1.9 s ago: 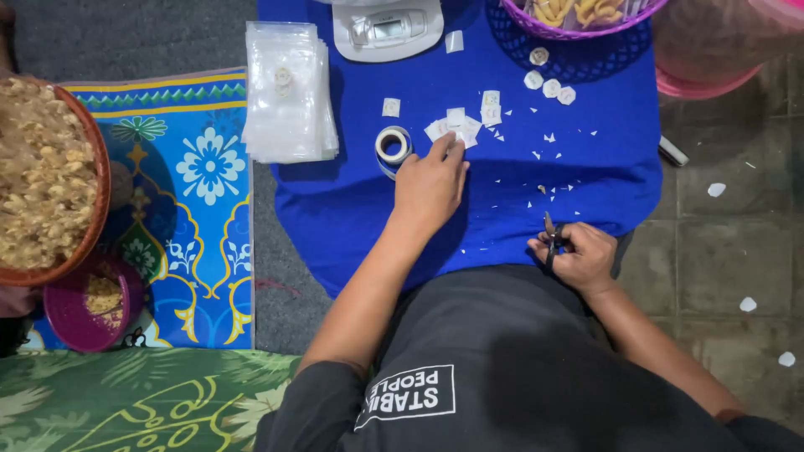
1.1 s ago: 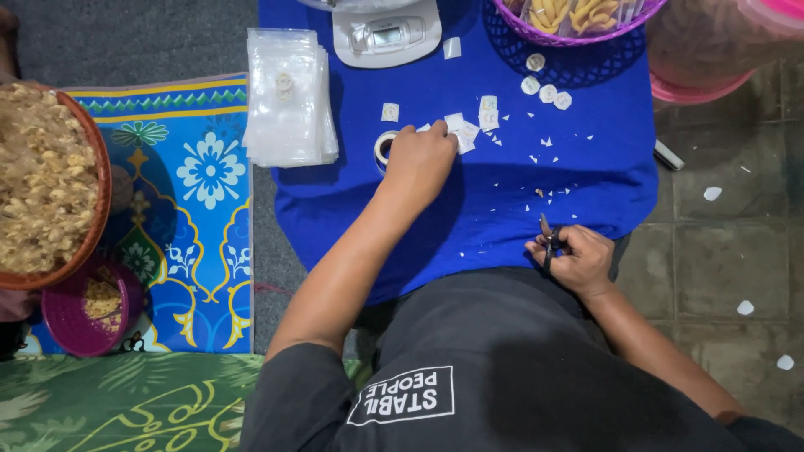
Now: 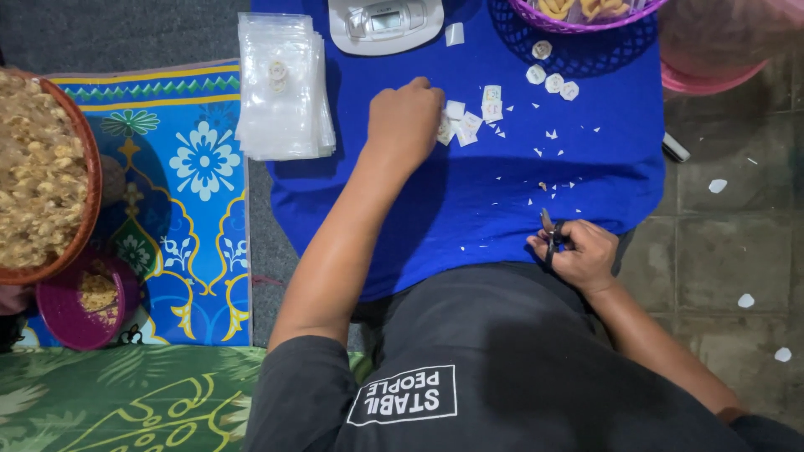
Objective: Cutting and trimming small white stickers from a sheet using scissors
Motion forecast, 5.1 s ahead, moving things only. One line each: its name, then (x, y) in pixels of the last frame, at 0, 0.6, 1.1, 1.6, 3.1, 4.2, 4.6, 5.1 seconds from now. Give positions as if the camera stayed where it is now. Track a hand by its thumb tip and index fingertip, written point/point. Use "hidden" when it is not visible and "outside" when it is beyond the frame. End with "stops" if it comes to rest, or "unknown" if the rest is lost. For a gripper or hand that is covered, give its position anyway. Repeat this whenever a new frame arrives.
black-handled scissors: (550, 235) (521, 221) (521, 222) (526, 215) (526, 216) (521, 223) (521, 221) (524, 215)
left hand: (428, 110)/(428, 110) (485, 153)/(482, 145) (487, 152)/(484, 145) (496, 141)/(483, 113) (493, 147)/(500, 128) (475, 140)/(468, 134) (475, 141)/(469, 135) (488, 140)/(483, 121)
right hand: (532, 235)/(556, 238) (502, 270)/(501, 248) (500, 270)/(509, 264) (504, 256)/(509, 253) (505, 251)/(516, 254) (502, 256)/(512, 259) (503, 254)/(512, 259) (508, 248)/(515, 251)

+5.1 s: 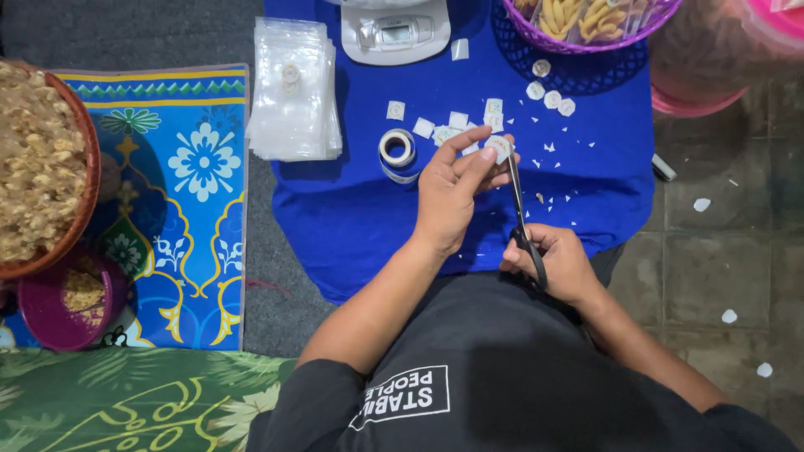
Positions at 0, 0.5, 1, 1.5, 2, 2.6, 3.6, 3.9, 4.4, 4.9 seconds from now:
black-handled scissors: (520, 223) (527, 222) (527, 222) (525, 222) (529, 220) (525, 223) (525, 226) (525, 226) (536, 228) (538, 232)
small white sticker: (498, 148) (502, 152) (505, 149) (508, 145) (502, 134) (509, 140) (515, 146) (513, 146) (494, 109) (500, 129)
left hand: (491, 149)/(486, 133) (493, 151)/(496, 144) (497, 149)/(499, 142) (502, 147)/(502, 137) (494, 143)/(492, 132) (504, 153)/(502, 156) (514, 159)/(511, 162) (513, 159)/(510, 162) (496, 120)/(496, 123) (500, 136)/(497, 130)
right hand: (505, 254)/(511, 258) (508, 253)/(513, 257) (508, 255)/(512, 258) (507, 254)/(513, 257) (508, 249)/(515, 255) (503, 253)/(509, 256) (505, 254)/(512, 261) (505, 252)/(512, 259) (515, 247)/(525, 257) (518, 247)/(528, 258)

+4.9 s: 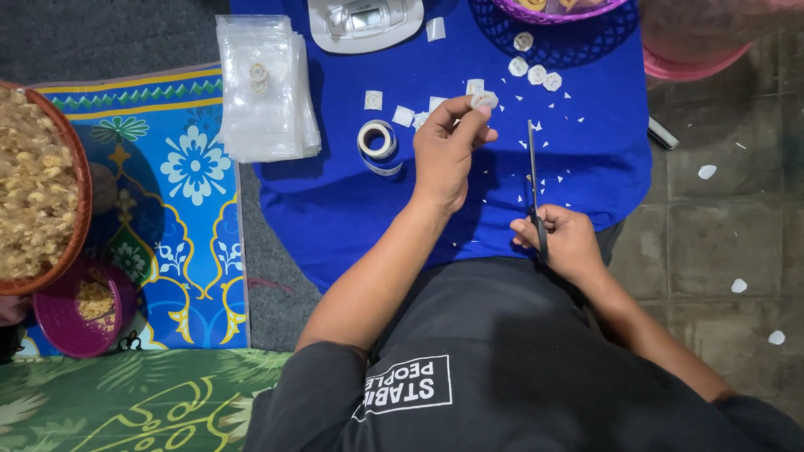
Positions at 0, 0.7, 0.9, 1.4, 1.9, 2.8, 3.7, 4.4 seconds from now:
black-handled scissors: (534, 207) (523, 202) (526, 194) (525, 187) (548, 188) hidden (503, 223) (544, 217)
small white sticker: (484, 102) (480, 107) (491, 96) (502, 101) (525, 61) (515, 30) stops
left hand: (486, 109)/(483, 103) (478, 113)/(483, 108) (491, 106)/(493, 103) (497, 111)/(504, 111) (513, 67)/(512, 50) (569, 213)/(580, 217) (602, 280)/(605, 298) (631, 288)/(616, 313)
right hand: (514, 224)/(525, 235) (505, 227)/(517, 233) (506, 220)/(515, 226) (502, 212)/(510, 217) (524, 210)/(532, 217) (527, 222)/(550, 220) (536, 220)/(557, 218) (523, 224)/(543, 223)

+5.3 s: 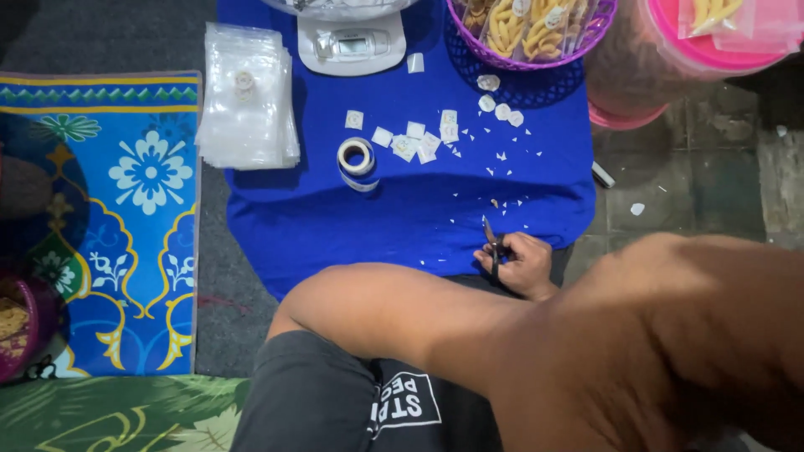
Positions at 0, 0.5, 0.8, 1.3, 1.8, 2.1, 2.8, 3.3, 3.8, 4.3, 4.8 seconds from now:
black-handled scissors: (492, 247) (496, 248) (496, 246) (493, 246) (492, 247) (492, 247) (491, 227) (486, 237) stops
small white sticker: (428, 147) (428, 147) (428, 147) (428, 147) (430, 159) (434, 165) (455, 161) (460, 169) stops
left hand: (650, 304)/(625, 330) (506, 139)/(510, 164) (448, 177)/(441, 164) (430, 182)/(429, 163) (426, 176)/(427, 168) (427, 175)/(430, 161) (440, 166)/(446, 160) (449, 187)/(447, 171) (459, 179)/(429, 162) stops
right hand: (520, 272)/(511, 264) (480, 252)/(504, 256) (481, 251)/(503, 252) (479, 251)/(502, 255) (478, 252)/(500, 255) (477, 252)/(500, 255) (470, 261)/(467, 253) (468, 284)/(467, 268) (466, 285)/(468, 274) (461, 286)/(473, 281) (463, 286)/(474, 281)

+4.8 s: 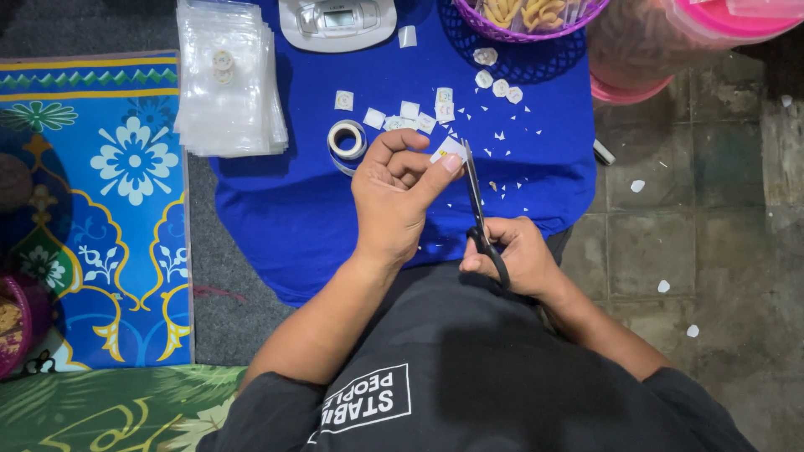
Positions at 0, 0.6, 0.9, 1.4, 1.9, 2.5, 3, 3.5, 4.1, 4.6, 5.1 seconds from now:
left hand: (454, 158)/(424, 143) (453, 155)/(425, 147) (440, 153)/(433, 138) (433, 160)/(414, 120) (431, 163)/(411, 127) (437, 151)/(429, 138) (444, 161)/(431, 119) (437, 162)/(413, 106) (438, 163)/(414, 107) (438, 164)/(416, 109) (439, 163)/(417, 114)

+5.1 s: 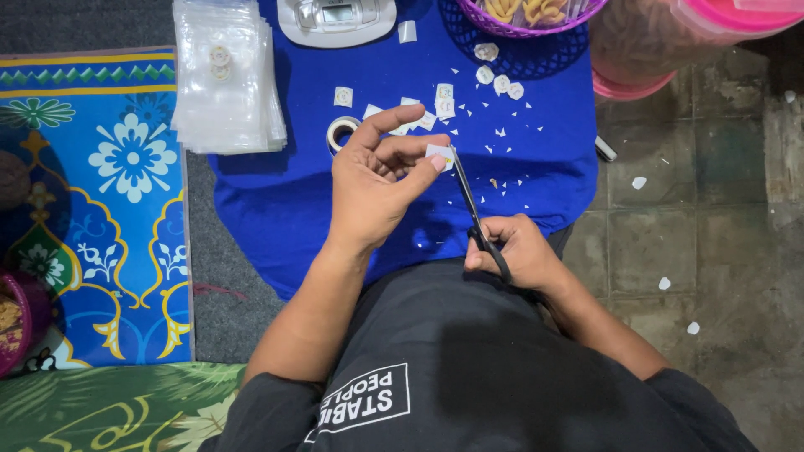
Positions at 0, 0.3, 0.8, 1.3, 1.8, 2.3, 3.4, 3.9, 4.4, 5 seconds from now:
black-handled scissors: (476, 222) (477, 220) (479, 217) (477, 217) (474, 220) (474, 219) (513, 236) (503, 230) (502, 231) (482, 220)
small white sticker: (440, 157) (443, 153) (430, 144) (436, 147) (439, 154) (444, 152) (477, 91) (489, 126) stops
small white sticker: (410, 103) (410, 103) (410, 103) (410, 103) (410, 103) (410, 103) (410, 103) (410, 103) (410, 104) (446, 148)
left hand: (440, 161)/(418, 110) (445, 164)/(432, 135) (434, 151)/(430, 145) (436, 154)/(429, 135) (434, 149)/(435, 133) (440, 152)/(435, 136) (466, 88)/(464, 45) (398, 94)/(403, 69) (386, 110)/(396, 106) (435, 146)/(440, 144)
right hand: (461, 268)/(476, 262) (462, 265)/(477, 260) (461, 258)/(476, 256) (461, 261)/(475, 257) (459, 263)/(472, 259) (458, 264)/(472, 259) (493, 234)/(518, 240) (487, 234)/(513, 239) (486, 234)/(510, 240) (461, 259)/(472, 246)

